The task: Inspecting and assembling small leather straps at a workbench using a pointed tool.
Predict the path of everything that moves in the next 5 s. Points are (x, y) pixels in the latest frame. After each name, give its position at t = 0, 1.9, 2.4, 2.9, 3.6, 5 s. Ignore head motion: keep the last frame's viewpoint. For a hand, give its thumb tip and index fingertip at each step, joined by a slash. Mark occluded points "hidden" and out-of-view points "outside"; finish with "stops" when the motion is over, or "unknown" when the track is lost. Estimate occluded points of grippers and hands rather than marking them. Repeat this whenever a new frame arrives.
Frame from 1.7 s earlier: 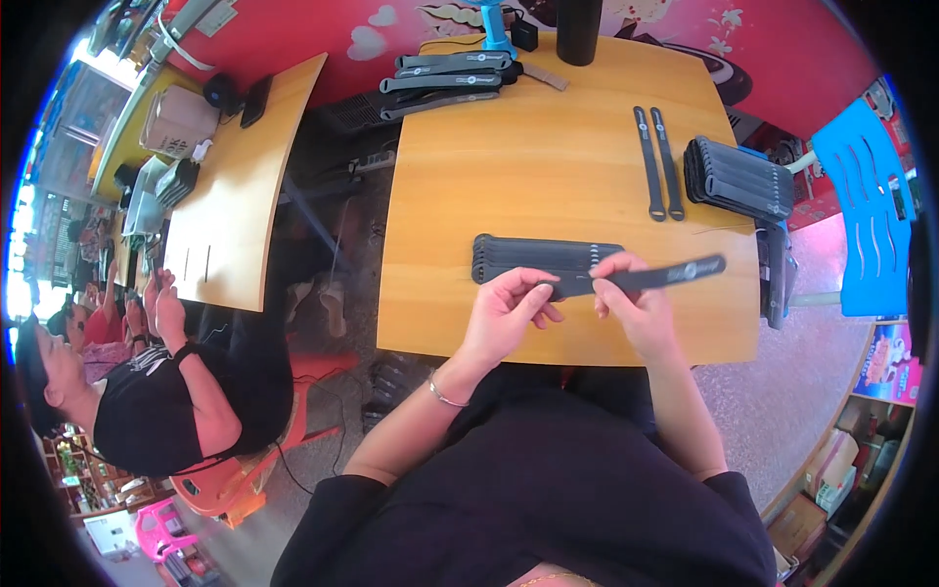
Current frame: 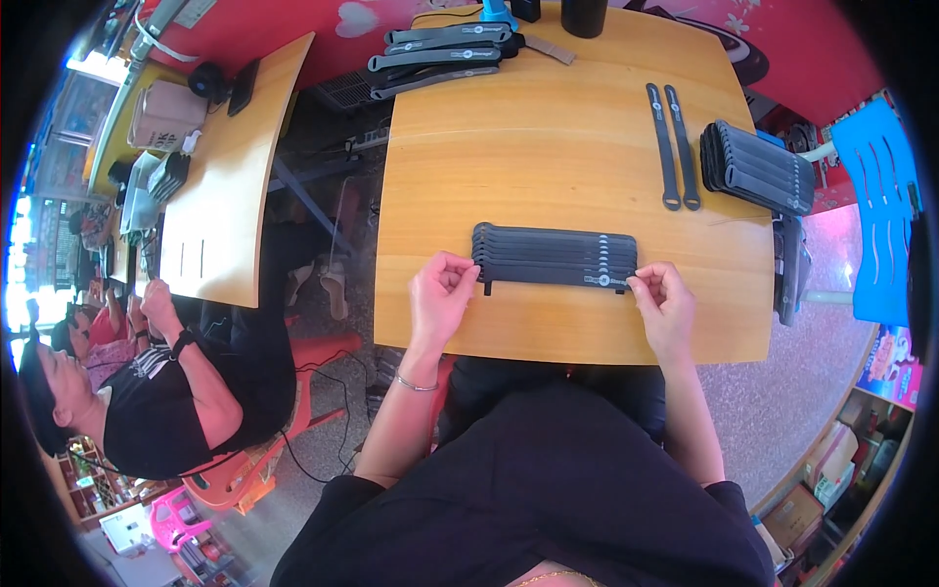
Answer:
gray logo strap: (663, 144) (637, 142) (629, 230) (572, 298) (556, 282) (557, 279)
left hand: (479, 265)/(474, 265) (471, 271)/(461, 259) (545, 270)/(548, 245) (497, 293)/(498, 288) (480, 271)/(476, 272) (478, 270)/(473, 272)
right hand: (636, 275)/(643, 273) (653, 169)/(664, 151) (574, 251)/(569, 243) (646, 294)/(652, 288) (636, 284)/(646, 270) (629, 281)/(650, 263)

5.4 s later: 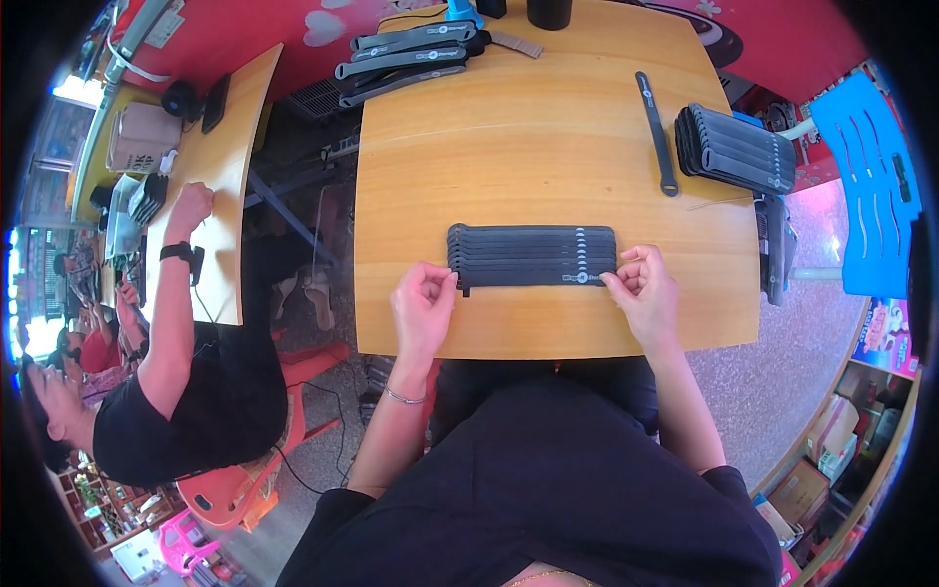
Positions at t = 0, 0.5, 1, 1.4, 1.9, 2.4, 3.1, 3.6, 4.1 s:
gray logo strap: (533, 276) (528, 283) (520, 293) (506, 316) (506, 316) (506, 316) (506, 316) hidden hidden
gray logo strap: (657, 132) (657, 132) (657, 132) (657, 132) (624, 163) (600, 238) (534, 298) (532, 287) (531, 285)
left hand: (456, 273)/(451, 276) (456, 273)/(452, 276) (455, 273)/(449, 273) (518, 320)/(508, 276) (531, 328)/(507, 274) (555, 303)/(550, 260) (467, 300)/(472, 288) (459, 282)/(457, 278) (457, 279)/(452, 278)
right hand: (608, 272)/(630, 254) (611, 271)/(630, 252) (614, 269)/(622, 262) (652, 171)/(656, 146) (640, 166)/(644, 146) (583, 243)/(576, 231) (626, 286)/(620, 275) (621, 281)/(618, 270) (618, 279)/(624, 269)

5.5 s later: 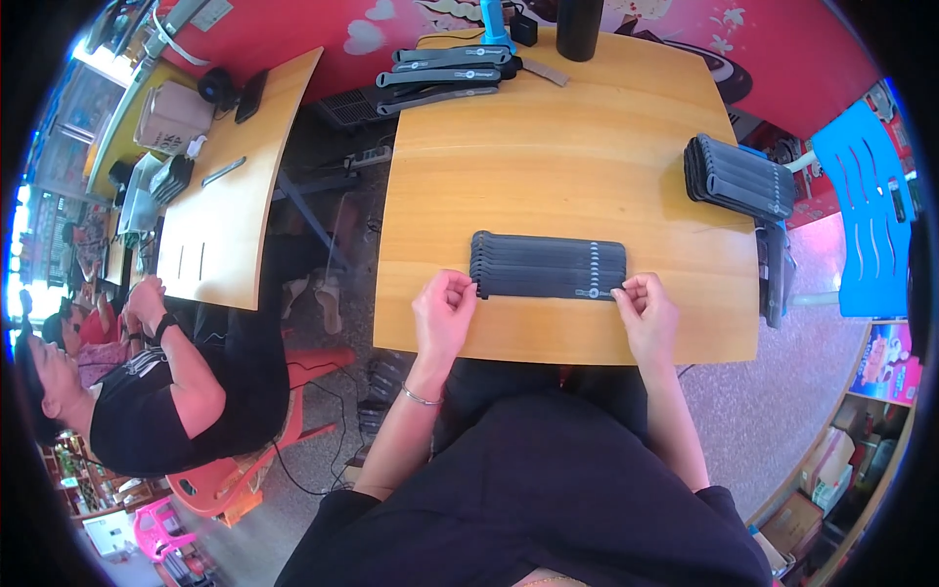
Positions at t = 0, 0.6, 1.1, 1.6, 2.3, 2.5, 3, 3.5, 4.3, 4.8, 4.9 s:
sheet of overlapping gray straps: (549, 266) (549, 266) (549, 266) (549, 266) (549, 266) (549, 266) (549, 266) (543, 264) (559, 295) (592, 271) (593, 273)
left hand: (476, 283)/(471, 281) (488, 281)/(485, 258) (566, 275)/(567, 228) (555, 305)/(537, 239) unknown
right hand: (621, 287)/(633, 284) (623, 287)/(639, 262) (562, 305)/(581, 241) (553, 320)/(570, 257) (578, 294)/(602, 239) (606, 274)/(635, 229) (620, 247)/(640, 224) (610, 235)/(620, 212) (613, 340)/(617, 315) (679, 257)/(662, 256) (679, 256)/(658, 256)

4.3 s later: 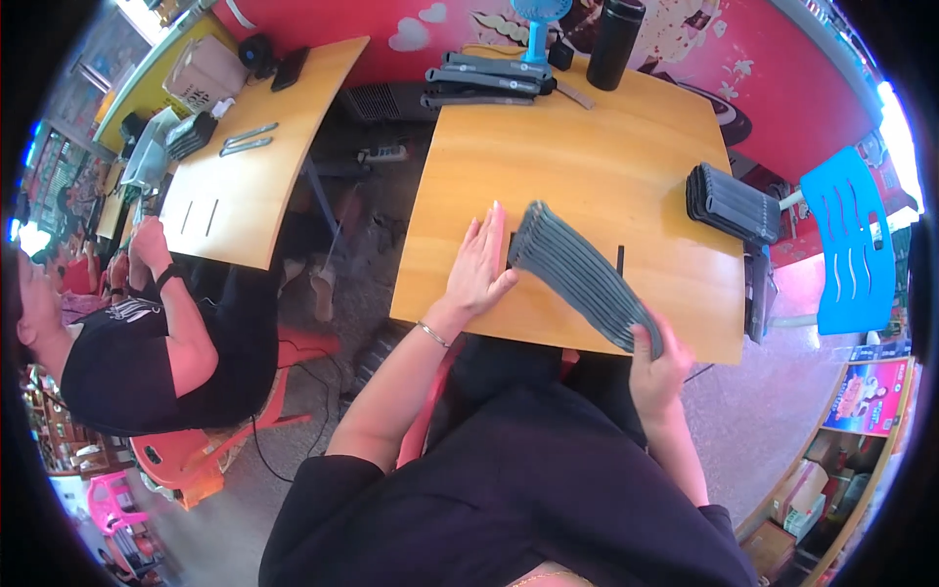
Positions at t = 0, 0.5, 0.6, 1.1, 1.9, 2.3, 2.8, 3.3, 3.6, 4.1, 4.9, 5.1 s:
sheet of overlapping gray straps: (585, 279) (611, 266) (611, 269) (679, 246) (760, 194) (748, 206) (744, 207) (745, 206) (743, 203) (745, 203) (753, 205) (753, 205)
left hand: (530, 274)/(502, 202) (551, 211)/(568, 227) (560, 208)/(583, 227) (639, 199)/(648, 208) (726, 177)/(725, 156) (718, 194)/(712, 161) (708, 176)/(711, 166) (716, 223)/(717, 165) (718, 223)/(715, 157) (711, 213)/(715, 159) (741, 239)/(771, 190) (735, 237)/(767, 201)
right hand: (630, 320)/(636, 298) (683, 266)/(668, 266) (682, 266)/(663, 267) (747, 266)/(740, 256) (806, 227)/(803, 210) (792, 225)/(795, 214) (789, 223)/(790, 212) (786, 223)/(790, 212) (784, 222)/(788, 212) (784, 222)/(791, 213) (789, 227)/(794, 216) (788, 241)/(793, 228)

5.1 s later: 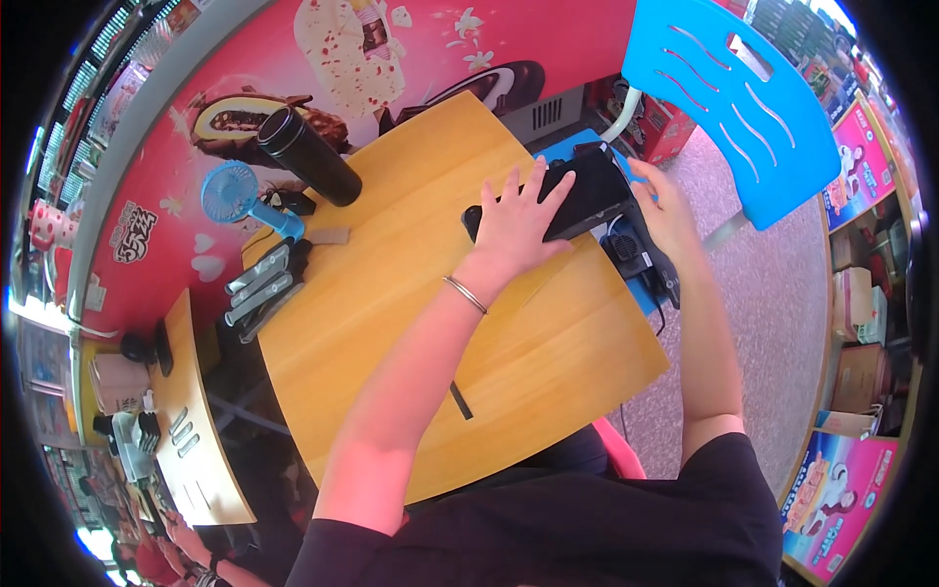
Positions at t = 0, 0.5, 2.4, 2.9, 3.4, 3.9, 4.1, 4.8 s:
pile of gray strap bundles: (263, 283) (263, 283) (263, 283) (263, 283) (293, 300) (309, 375) (293, 383) (288, 305)
single bundle of gray and black straps: (271, 313) (271, 313) (271, 313) (271, 313) (301, 336) (327, 417) (341, 446) (390, 450)
right hand: (640, 181)/(637, 157) (627, 199)/(621, 178) (510, 367)/(511, 361) (507, 357)/(503, 343) (509, 362)/(508, 355) (438, 388)/(430, 372) (379, 420)/(362, 389) (435, 426)/(416, 415)

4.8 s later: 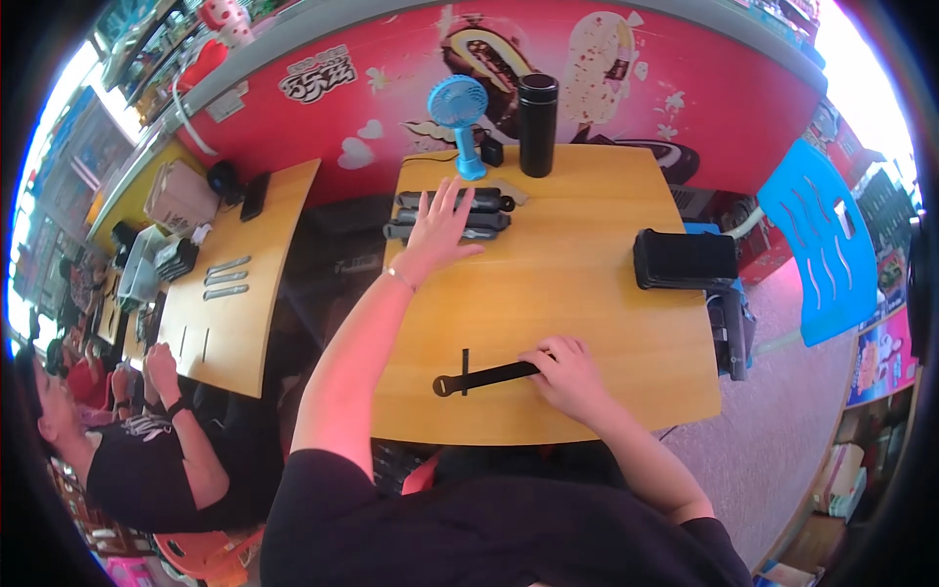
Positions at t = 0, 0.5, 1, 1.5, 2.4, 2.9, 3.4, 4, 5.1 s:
single bundle of gray and black straps: (494, 374) (484, 330) (442, 358) (460, 349) (434, 375) (429, 376) (428, 393) (468, 319) (507, 319)
thin pointed wooden skewer: hidden hidden hidden (545, 382) (531, 392) (529, 391) (527, 389) (484, 417) (478, 405)
left hand: (484, 234)/(476, 184) (471, 373)/(471, 340) (437, 368)/(454, 355) (468, 367)/(477, 336) (498, 395)/(482, 366) (499, 395)/(481, 368) (518, 400)/(498, 375) (497, 361)/(495, 332) unknown
right hand: (537, 374)/(532, 356) (604, 331)/(604, 308) (670, 328)/(667, 318) (532, 394)/(526, 376) (537, 407)/(524, 382) (540, 404)/(524, 380) (532, 402)/(529, 372) (653, 440)/(634, 403) unknown

